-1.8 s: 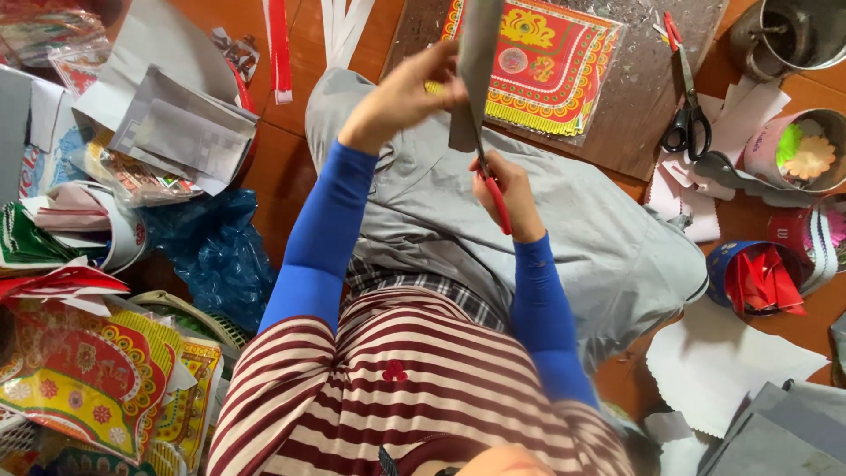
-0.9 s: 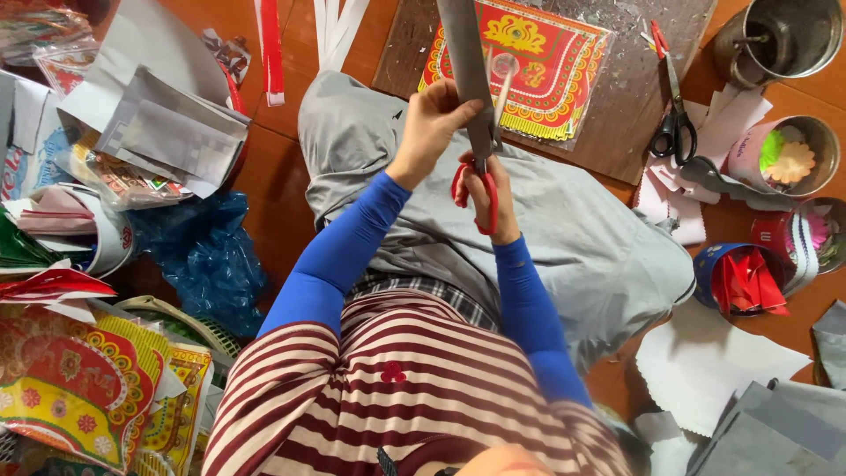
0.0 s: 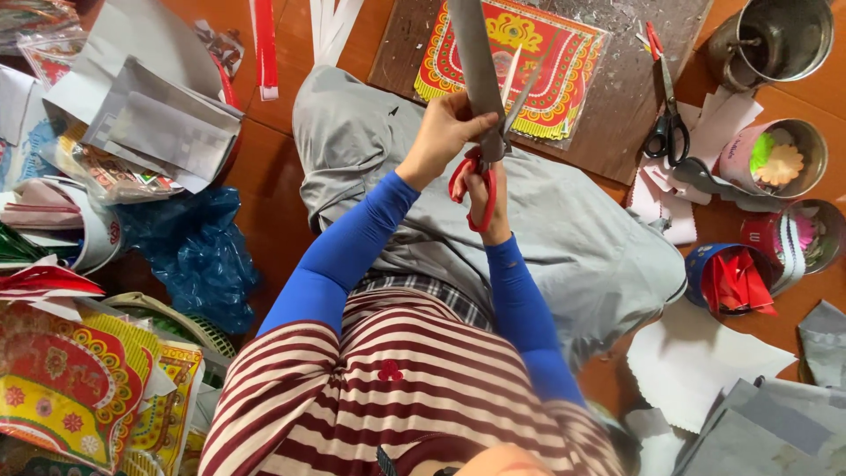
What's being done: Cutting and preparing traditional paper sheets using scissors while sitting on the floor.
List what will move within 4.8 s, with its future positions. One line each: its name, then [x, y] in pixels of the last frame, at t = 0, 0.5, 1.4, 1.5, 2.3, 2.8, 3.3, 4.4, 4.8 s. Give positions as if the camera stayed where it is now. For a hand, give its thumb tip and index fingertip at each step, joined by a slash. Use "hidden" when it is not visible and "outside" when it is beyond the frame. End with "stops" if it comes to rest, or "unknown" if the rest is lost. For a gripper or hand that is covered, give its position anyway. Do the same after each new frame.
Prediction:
red-handled scissors: [486, 160] [484, 159] [487, 164] [489, 162] [498, 156] [502, 168] [503, 158] [506, 157] [511, 176]
folded gray paper strip: [477, 66] [492, 69] [509, 79] [511, 90] [512, 89] [511, 100] [514, 97] [511, 111] [503, 133]
left hand: [493, 116]/[494, 111] [489, 109]/[486, 109] [484, 124]/[484, 122] [484, 134]/[483, 133] [489, 126]/[483, 123] [511, 111]/[504, 110] [517, 105]/[516, 108] [508, 119]/[508, 121] [506, 102]/[505, 107]
right hand: [469, 168]/[467, 158] [467, 167]/[465, 151] [473, 176]/[472, 159] [475, 172]/[475, 150] [482, 165]/[484, 169] [487, 154]/[478, 153] [489, 159]/[485, 150] [494, 172]/[490, 155] [491, 162]/[483, 155]

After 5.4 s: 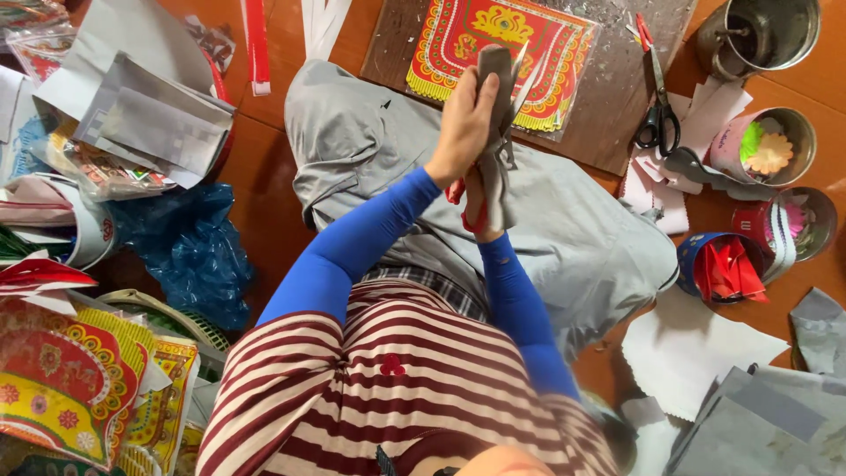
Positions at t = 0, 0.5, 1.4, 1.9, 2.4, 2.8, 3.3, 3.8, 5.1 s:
red-handled scissors: [486, 172] [489, 175] [482, 157] [488, 161] [488, 152] [471, 162] [477, 163] [492, 175] [524, 157]
folded gray paper strip: [494, 135] [483, 135] [452, 168] [477, 174] [468, 139] [447, 141] [412, 153] hidden [469, 121]
left hand: [494, 76]/[490, 82] [501, 78]/[487, 82] [489, 116]/[482, 114] [495, 128]/[483, 131] [480, 113]/[481, 119] [464, 135]/[454, 142] [451, 122]/[448, 133] [289, 41]/[289, 47] [479, 125]/[475, 119]
right hand: [465, 162]/[460, 161] [477, 165]/[472, 154] [466, 165]/[465, 160] [488, 151]/[464, 167] [475, 167]/[472, 153] [461, 181]/[456, 177] [465, 180]/[464, 180] [478, 181]/[477, 181] [502, 161]/[509, 148]

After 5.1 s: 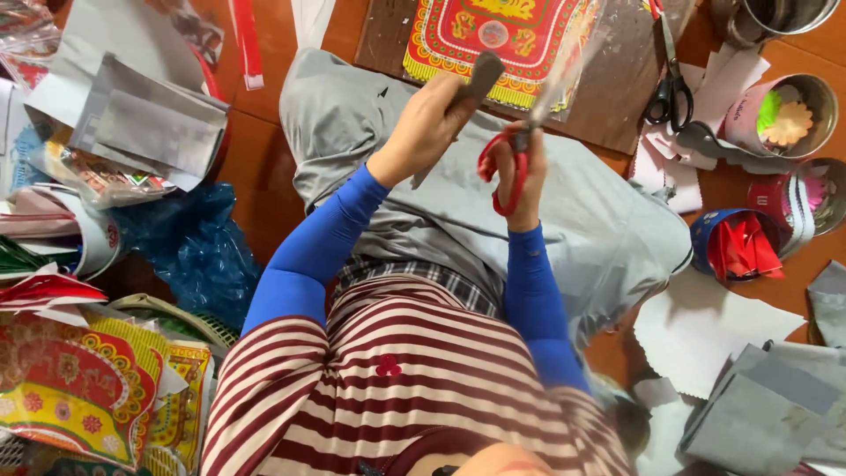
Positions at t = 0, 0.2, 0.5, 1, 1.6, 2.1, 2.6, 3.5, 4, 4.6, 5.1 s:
red-handled scissors: [524, 138] [469, 153] [465, 158] [457, 159] [469, 151] [511, 138] [556, 141] [467, 150] [473, 146] [469, 156] [565, 169]
folded gray paper strip: [463, 103] [471, 108] [465, 118] [453, 122] [451, 131] [467, 140] [484, 133] [500, 113] [498, 119] [476, 110] [420, 83]
left hand: [473, 107]/[469, 101] [470, 96]/[466, 96] [463, 97]/[459, 99] [451, 92]/[451, 92] [460, 114]/[451, 114] [472, 133]/[469, 136] [437, 126]/[440, 117] [458, 100]/[454, 93] [461, 107]/[464, 104] [453, 101]/[456, 98] [374, 52]/[381, 42]
right hand: [500, 143]/[507, 128] [460, 164]/[459, 144] [450, 161]/[448, 151] [457, 170]/[451, 145] [454, 169]/[451, 159] [480, 146]/[493, 120] [526, 139]/[545, 126] [450, 161]/[454, 155] [453, 158]/[455, 149] [458, 164]/[462, 155] [554, 152]/[571, 137]

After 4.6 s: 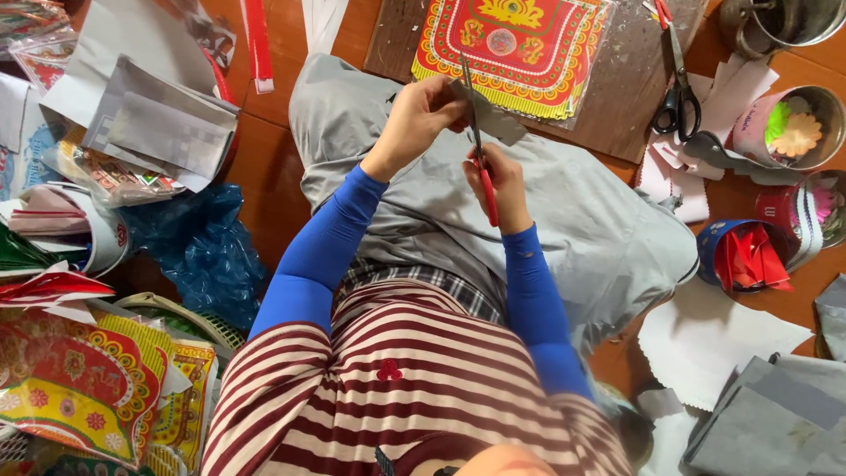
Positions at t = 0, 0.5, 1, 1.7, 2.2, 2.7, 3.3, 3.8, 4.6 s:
red-handled scissors: [480, 159] [575, 171] [665, 173] stops
folded gray paper strip: [486, 114] [431, 88] [462, 162] [499, 137] [477, 160] [711, 167] [746, 174] hidden hidden
left hand: [464, 105]/[467, 101] [386, 58]/[393, 48] [461, 112]/[469, 113] [487, 129]/[484, 150] [466, 115]/[465, 131] [468, 129]/[473, 134] [338, 24]/[336, 29] [391, 75]/[373, 61] [526, 319]/[528, 317]
right hand: [468, 167]/[473, 157] [565, 154]/[581, 140] [544, 163]/[532, 169] [513, 163]/[520, 162] [502, 185]/[505, 182] [708, 189]/[718, 186] [692, 196]/[700, 195] [680, 214]/[691, 217] [683, 312]/[678, 312]

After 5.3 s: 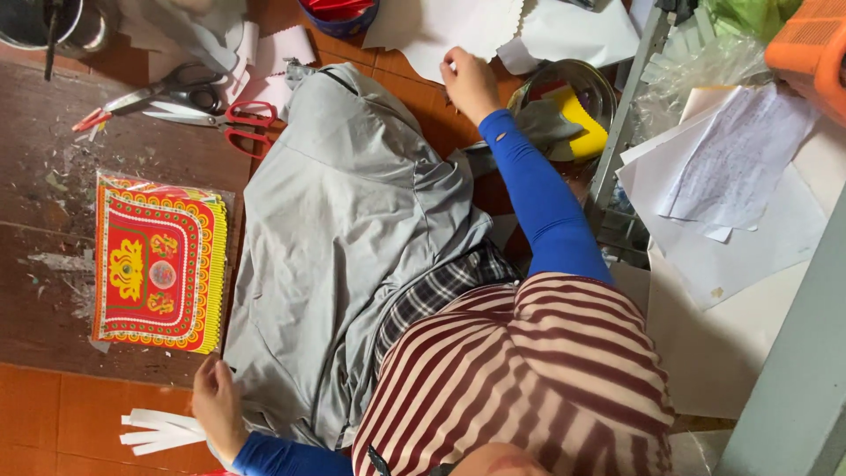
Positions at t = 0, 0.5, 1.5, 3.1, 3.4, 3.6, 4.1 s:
stack of white and gray paper sheets: [516, 24] [516, 24] outside hidden hidden hidden outside
left hand: [220, 363]/[213, 357] [209, 379]/[213, 400] [199, 364]/[204, 378] [210, 331]/[216, 342] [205, 327]/[209, 338] [207, 328]/[212, 338] [216, 336]/[219, 343]
right hand: [441, 62]/[446, 60] [488, 46]/[497, 47] [519, 15]/outside unknown

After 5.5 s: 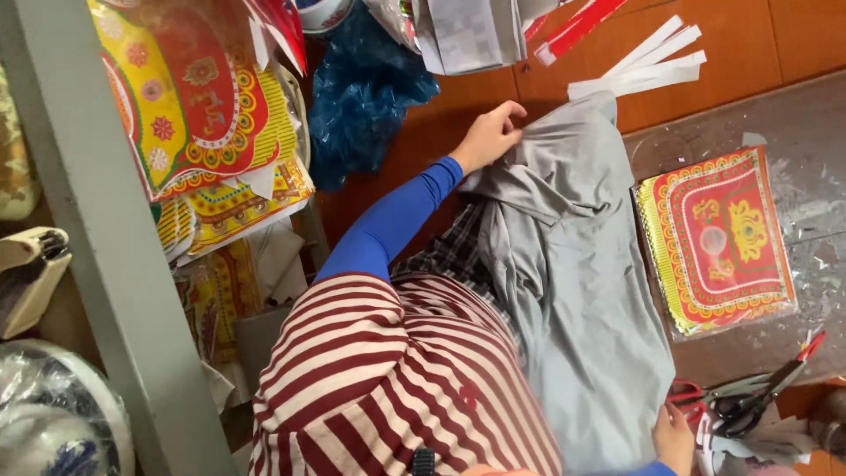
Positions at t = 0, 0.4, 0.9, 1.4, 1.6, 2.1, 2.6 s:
red basin filled with gray and white sheets: [473, 26] [473, 26] [473, 26] [473, 63] [456, 60] [491, 92] [496, 81]
left hand: [520, 134]/[523, 117] [485, 114]/[489, 93] [481, 65]/[490, 53] [475, 64]/[472, 63] [481, 78]/[481, 79] [450, 147]/[449, 147] [601, 114]/[588, 82]
right hand: [661, 403]/[668, 400] [671, 435]/[680, 433] [688, 425]/[694, 423] [705, 416]/[714, 415] [710, 415]/[717, 415] [715, 402]/[718, 402] [700, 396]/[707, 396]

